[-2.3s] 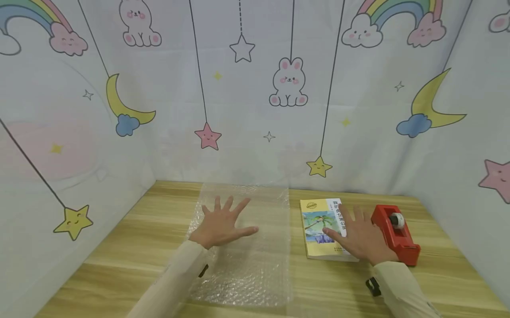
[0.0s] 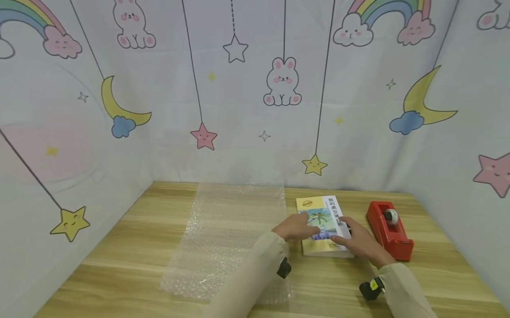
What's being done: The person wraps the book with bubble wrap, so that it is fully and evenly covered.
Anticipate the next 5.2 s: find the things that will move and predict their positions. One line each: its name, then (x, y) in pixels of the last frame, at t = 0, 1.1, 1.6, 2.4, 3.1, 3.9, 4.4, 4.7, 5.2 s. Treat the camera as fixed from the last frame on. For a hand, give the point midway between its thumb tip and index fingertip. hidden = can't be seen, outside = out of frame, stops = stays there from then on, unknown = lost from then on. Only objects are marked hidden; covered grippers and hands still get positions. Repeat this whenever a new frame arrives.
yellow and white paperback book: (323, 225) (328, 225) (328, 222) (322, 213) (303, 207) (269, 208) (257, 209) (249, 208) (239, 210)
left hand: (309, 225) (314, 216) (317, 218) (310, 209) (288, 207) (254, 211) (241, 211) (234, 211) (225, 212)
right hand: (328, 226) (336, 231) (335, 230) (328, 221) (309, 215) (278, 214) (266, 214) (258, 214) (249, 216)

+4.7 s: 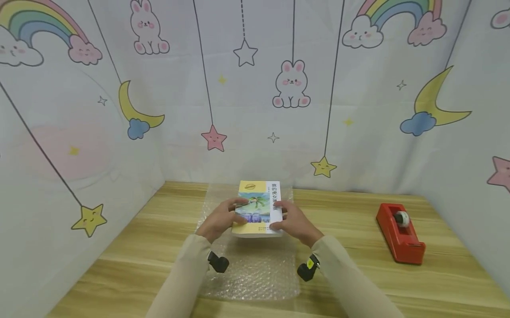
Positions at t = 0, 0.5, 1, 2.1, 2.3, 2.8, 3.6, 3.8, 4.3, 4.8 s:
yellow and white paperback book: (258, 208) (249, 210) (246, 212) (247, 216) (248, 217) (249, 219) (248, 222) stops
left hand: (244, 211) (234, 212) (232, 217) (234, 224) (236, 225) (238, 228) (235, 231) (236, 232) (234, 233) (229, 235)
right hand: (267, 214) (258, 216) (256, 217) (261, 220) (262, 220) (264, 223) (264, 228) (266, 228) (264, 228) (260, 228)

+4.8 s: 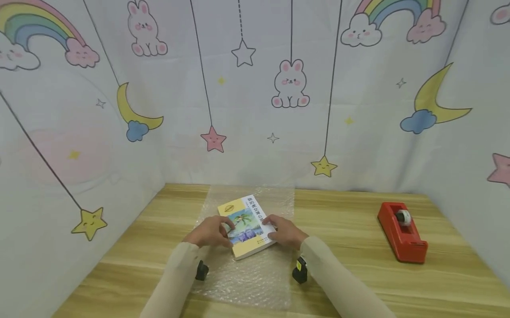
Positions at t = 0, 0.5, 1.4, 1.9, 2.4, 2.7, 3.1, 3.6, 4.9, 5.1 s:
right hand: (261, 229) (261, 232) (263, 240) (262, 246) (257, 261) (257, 276) (259, 281) (262, 277) (256, 264) (255, 260)

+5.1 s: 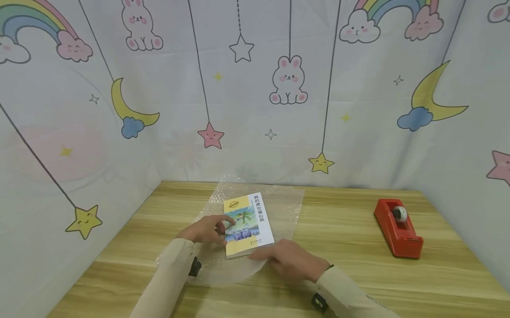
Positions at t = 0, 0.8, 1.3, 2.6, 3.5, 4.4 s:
left hand: (227, 233) (227, 234) (226, 234) (220, 216) (227, 223) (223, 227)
right hand: (253, 257) (253, 249) (253, 246) (250, 231) (249, 226) (252, 224)

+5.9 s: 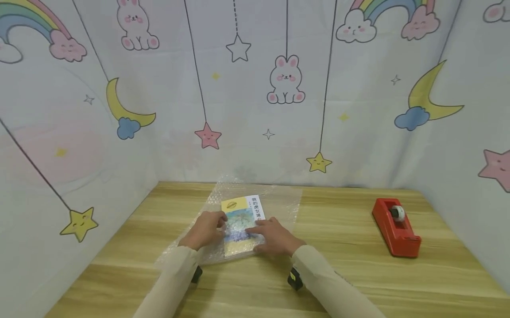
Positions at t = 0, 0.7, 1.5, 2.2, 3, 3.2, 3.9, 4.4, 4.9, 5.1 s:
left hand: (222, 226) (222, 227) (212, 208) (212, 190) (215, 189) (217, 193) (219, 192) (219, 192) (217, 194) (220, 189)

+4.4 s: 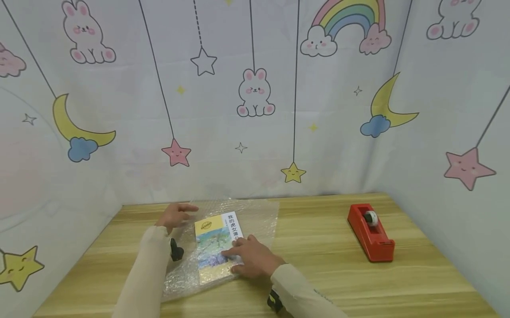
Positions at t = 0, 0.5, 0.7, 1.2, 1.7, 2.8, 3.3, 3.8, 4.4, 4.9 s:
left hand: (193, 212) (190, 214) (193, 208) (199, 212) (200, 218) (200, 233) (199, 236) (198, 232) (201, 239) (205, 240)

